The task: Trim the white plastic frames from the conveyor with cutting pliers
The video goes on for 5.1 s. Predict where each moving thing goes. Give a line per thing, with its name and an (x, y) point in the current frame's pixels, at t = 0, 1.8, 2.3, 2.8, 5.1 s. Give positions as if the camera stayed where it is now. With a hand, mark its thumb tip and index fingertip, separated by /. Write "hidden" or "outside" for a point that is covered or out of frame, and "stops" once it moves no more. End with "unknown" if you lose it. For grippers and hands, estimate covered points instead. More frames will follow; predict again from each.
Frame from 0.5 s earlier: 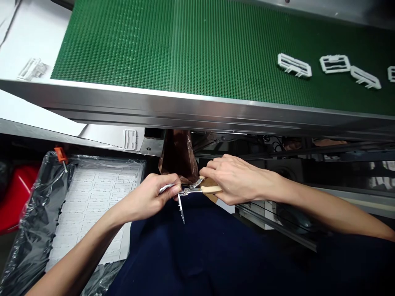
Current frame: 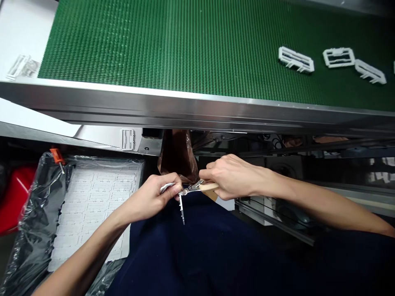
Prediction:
cutting pliers with beige handles: (201, 186) (207, 157) (274, 179) (391, 217) outside
bunch of white plastic frames: (175, 197) (194, 177) (224, 170) (254, 163) hidden
left hand: (183, 186)/(178, 195) (195, 160)/(205, 171) unknown
right hand: (216, 183)/(213, 183) (200, 167)/(200, 158) unknown

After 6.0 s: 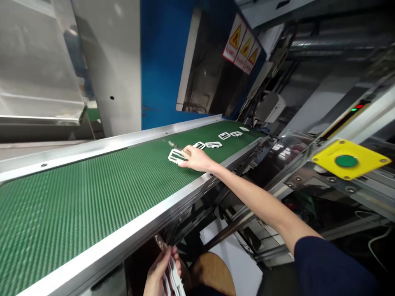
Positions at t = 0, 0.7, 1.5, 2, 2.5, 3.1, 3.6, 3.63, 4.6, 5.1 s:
cutting pliers with beige handles: (180, 150) (189, 243) (194, 243) (193, 248) (195, 238) (187, 280) (188, 291) (191, 293) outside outside
white plastic frame: (178, 157) (164, 282) (171, 275) (169, 294) (184, 287) outside outside outside outside outside
right hand: (179, 169)/(182, 159) (181, 260)/(182, 254) (187, 269)/(189, 259) (191, 282)/(190, 264) (188, 260)/(190, 253) outside outside outside/(188, 295) (214, 281)/(205, 278) (213, 273)/(209, 275)

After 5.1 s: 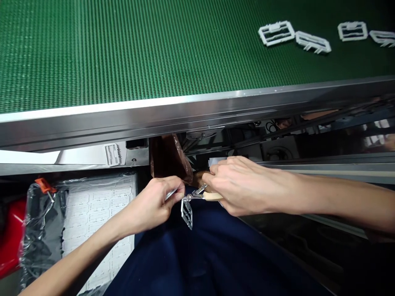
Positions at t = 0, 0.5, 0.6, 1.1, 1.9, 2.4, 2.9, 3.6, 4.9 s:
cutting pliers with beige handles: (202, 194) (202, 192) (203, 190) (213, 173) (200, 176) (200, 178) (181, 161) (192, 157) (177, 182)
bunch of white plastic frames: (170, 194) (170, 193) (169, 192) (169, 203) (167, 198) (166, 199) (167, 202) (165, 200) (161, 195)
white plastic frame: (187, 213) (187, 214) (186, 213) (186, 204) (171, 194) (171, 195) (171, 195) (166, 191) hidden
left hand: (177, 196)/(179, 203) (182, 193)/(180, 201) (184, 191)/(181, 199) (186, 192)/(189, 183) (167, 172)/(184, 173) (169, 174)/(185, 175) (170, 172)/(184, 179) (161, 170)/(179, 171) (159, 172)/(166, 168)
right hand: (225, 187)/(219, 186) (222, 189)/(217, 188) (221, 191)/(218, 190) (214, 182)/(223, 181) (207, 179)/(204, 173) (210, 179)/(208, 178) (177, 172)/(179, 164) (189, 164)/(187, 160) (172, 192)/(175, 189)

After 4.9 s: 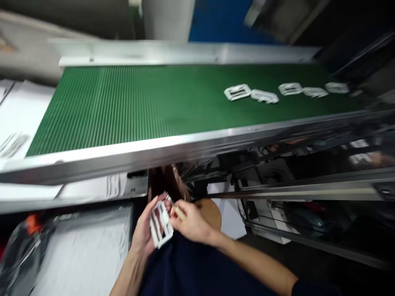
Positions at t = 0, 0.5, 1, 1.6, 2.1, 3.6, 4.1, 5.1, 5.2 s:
cutting pliers with beige handles: (176, 209) (236, 71) (231, 50) (190, 178) (193, 184) (187, 193) (187, 197) (187, 231) (187, 230)
bunch of white plastic frames: (160, 224) (156, 224) (151, 223) (147, 239) (153, 234) (144, 234) (147, 211) (148, 241) (149, 241)
white plastic frame: (238, 92) (235, 90) (224, 81) (173, 213) (176, 210) (177, 213) (177, 219) (168, 251) (168, 251)
right hand: (172, 221)/(174, 216) (246, 91)/(239, 81) (226, 72)/(228, 64) (182, 191)/(186, 188) (186, 197)/(189, 194) (181, 211)/(184, 201) (182, 213)/(184, 206) (198, 232)/(192, 224) (201, 230)/(194, 224)

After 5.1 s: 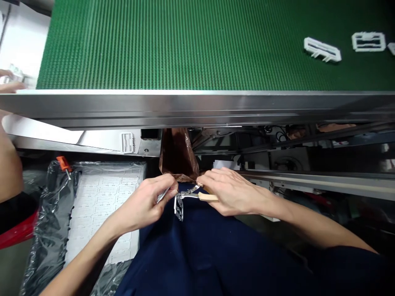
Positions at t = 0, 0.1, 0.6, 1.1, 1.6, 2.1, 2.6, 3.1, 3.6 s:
cutting pliers with beige handles: (199, 194) (198, 193) (198, 191) (205, 174) (201, 178) (202, 179) (194, 170) (204, 159) (202, 159)
bunch of white plastic frames: (162, 195) (163, 195) (166, 196) (162, 203) (164, 198) (162, 199) (171, 191) stops
white plastic frame: (179, 206) (179, 207) (181, 210) (183, 201) (174, 196) (172, 198) (189, 185) (191, 178) (190, 177)
left hand: (177, 190)/(173, 198) (177, 190)/(174, 199) (180, 191)/(178, 198) (178, 202)/(185, 183) (170, 178)/(186, 179) (170, 183)/(185, 180) (187, 170)/(182, 166) (182, 167)/(180, 171) (180, 164)/(179, 171)
right hand: (209, 197)/(204, 190) (213, 196)/(207, 190) (217, 185)/(212, 188) (203, 186)/(208, 185) (208, 181)/(204, 175) (210, 182)/(210, 180) (188, 182)/(192, 175) (197, 172)/(198, 168) (197, 171)/(195, 168)

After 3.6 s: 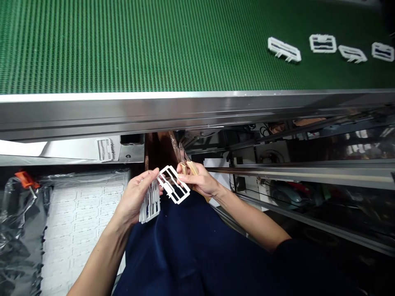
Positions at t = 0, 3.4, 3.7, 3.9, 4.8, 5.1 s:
cutting pliers with beige handles: (186, 164) (302, 17) outside hidden (166, 173) (170, 168)
bunch of white plastic frames: (150, 201) hidden (152, 189) (149, 198) (151, 209) (148, 208)
white plastic frame: (284, 49) (295, 28) (307, 18) (307, 57) (162, 201) (167, 200)
right hand: (180, 178)/(179, 173) (291, 52)/(299, 33) (304, 31)/(313, 19) (302, 64)/(307, 49) (166, 197)/(163, 183) (168, 187)/(166, 177)

